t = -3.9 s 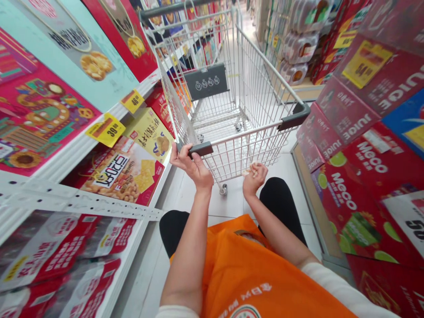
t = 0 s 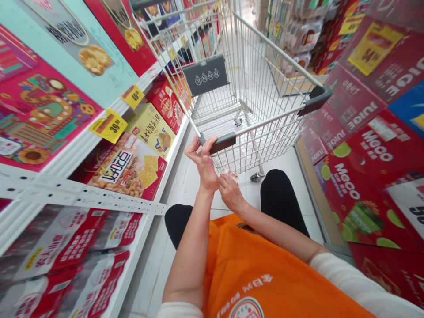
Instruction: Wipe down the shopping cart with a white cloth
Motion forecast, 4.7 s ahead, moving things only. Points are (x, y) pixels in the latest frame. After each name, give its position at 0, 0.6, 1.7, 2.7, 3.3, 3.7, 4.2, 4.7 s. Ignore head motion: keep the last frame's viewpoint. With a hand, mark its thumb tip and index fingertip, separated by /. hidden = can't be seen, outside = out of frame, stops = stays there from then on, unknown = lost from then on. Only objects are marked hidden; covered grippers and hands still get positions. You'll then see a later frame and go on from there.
metal wire shopping cart: (235, 91) (235, 90) (225, 92) stops
white patterned cloth: (229, 174) (221, 182) (225, 188) (228, 191) (223, 193) (221, 190) stops
left hand: (203, 161)/(213, 140) (207, 163)/(209, 142) (229, 191)/(226, 184) (219, 192)/(225, 193) (215, 192)/(220, 194) (218, 191)/(217, 190) (223, 193)/(216, 183) (227, 192)/(214, 184)
right hand: (217, 184)/(212, 183) (226, 185)/(216, 183) (225, 182)/(227, 185) (236, 179)/(242, 168) (238, 181)/(238, 183) (227, 193)/(229, 177) (224, 188)/(226, 189) (224, 185)/(231, 181)

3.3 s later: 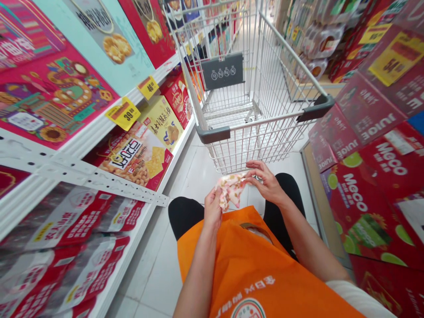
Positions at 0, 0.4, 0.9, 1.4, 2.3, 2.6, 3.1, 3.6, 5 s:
white patterned cloth: (231, 189) (229, 185) (228, 185) (225, 186) (229, 187) (233, 180) (235, 170) (232, 173) (248, 144)
left hand: (223, 186)/(226, 190) (227, 186)/(224, 185) (231, 189)/(224, 179) (233, 188)/(221, 180) (231, 190)/(229, 183) (219, 182)/(208, 172) (201, 154)/(206, 156) (230, 176)/(222, 173) (225, 126)/(207, 134)
right hand: (247, 178)/(246, 180) (235, 189)/(238, 174) (232, 184)/(234, 185) (233, 181)/(238, 178) (233, 184)/(231, 180) (235, 180)/(234, 173) (234, 179)/(233, 174) (232, 178)/(235, 168) (244, 158)/(238, 150)

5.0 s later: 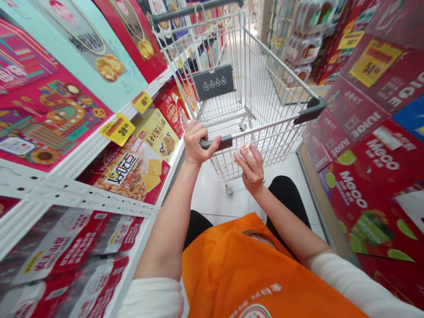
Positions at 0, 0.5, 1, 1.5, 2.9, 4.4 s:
metal wire shopping cart: (235, 99) (240, 99) (249, 101) (243, 98) (224, 114) (208, 114)
white patterned cloth: (245, 152) (251, 161) (260, 166) (269, 170) (297, 147) (315, 109)
left hand: (221, 137)/(204, 146) (233, 136)/(216, 146) (245, 136)/(228, 148) (272, 141)/(254, 151) (282, 131)/(256, 128) (246, 105)/(238, 117)
right hand: (242, 166)/(236, 158) (249, 171)/(243, 163) (256, 173)/(249, 166) (267, 177)/(264, 169) (291, 160)/(288, 149) (311, 114)/(304, 103)

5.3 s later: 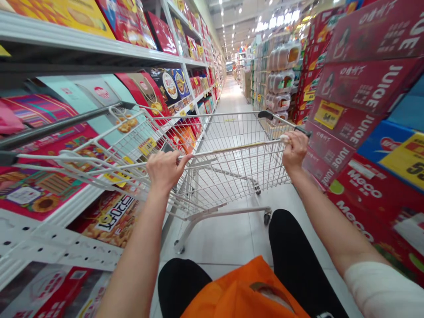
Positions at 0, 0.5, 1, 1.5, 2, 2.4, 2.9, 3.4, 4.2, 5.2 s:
metal wire shopping cart: (195, 159) (194, 156) (193, 159) (190, 161) (191, 159) (183, 164) (179, 165) (175, 165) (176, 167) hidden
white patterned cloth: (285, 139) (233, 147) (250, 143) (242, 150) (216, 155) (240, 150) (187, 164) (211, 155) (193, 163) (97, 165)
left hand: (189, 155)/(179, 166) (199, 153)/(189, 161) (201, 154)/(189, 165) (199, 158)/(188, 169) (201, 158)/(192, 167) (134, 173)/(110, 171) (118, 169)/(114, 172) (125, 170)/(108, 173) (128, 172)/(105, 177) unknown
right hand: (289, 141)/(281, 136) (237, 148)/(229, 144) (252, 144)/(246, 139) (244, 149)/(239, 145) (220, 156)/(214, 150) (240, 150)/(236, 147) (189, 164)/(181, 159) (212, 156)/(207, 153) (192, 164)/(187, 160) (109, 188)/(86, 184)

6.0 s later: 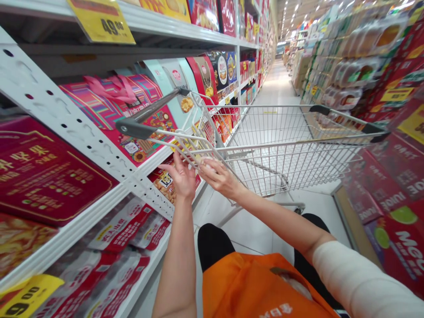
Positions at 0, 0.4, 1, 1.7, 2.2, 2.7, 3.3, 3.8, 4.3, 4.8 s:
metal wire shopping cart: (245, 147) (247, 146) (249, 143) (259, 138) (263, 134) (273, 133) (280, 131) (288, 130) (291, 129) (300, 130)
white patterned cloth: (204, 163) (210, 164) (219, 150) (252, 145) (275, 146) (299, 146) (320, 139) (336, 145) (350, 139) (371, 142)
left hand: (156, 167)/(185, 144) (178, 174)/(179, 153) (204, 173)/(193, 155) (254, 139)/(259, 141) (283, 130)/(280, 139) (305, 122)/(295, 136) (319, 128)/(304, 139) (339, 124)/(315, 139) (330, 130)/(308, 141) (335, 132)/(311, 142)
right hand: (204, 176)/(194, 173) (208, 177)/(199, 173) (222, 172)/(213, 167) (254, 163)/(246, 158) (276, 158)/(270, 153) (294, 154)/(290, 148) (313, 152)/(314, 143) (331, 151)/(329, 143) (344, 147)/(340, 143) (365, 147)/(360, 142)

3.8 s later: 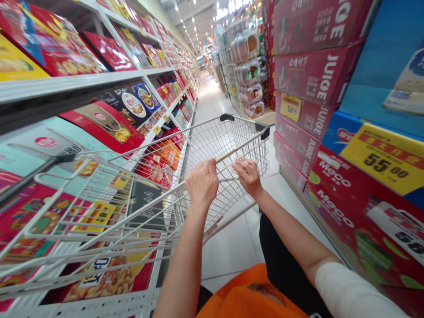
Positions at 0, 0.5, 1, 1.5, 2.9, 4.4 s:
metal wire shopping cart: (172, 183) (177, 178) (183, 178) (183, 177) (183, 183) (158, 203)
white patterned cloth: (237, 162) (244, 151) (260, 147) (270, 145) (259, 156) (237, 171)
left hand: (210, 159)/(213, 169) (210, 165)/(208, 172) (210, 169)/(209, 174) (210, 172)/(208, 174) (211, 180)/(212, 171) (177, 219)/(163, 211)
right hand: (237, 168)/(230, 163) (244, 160)/(239, 158) (257, 153)/(253, 150) (268, 147)/(263, 146) (253, 162)/(249, 158) (233, 175)/(227, 172)

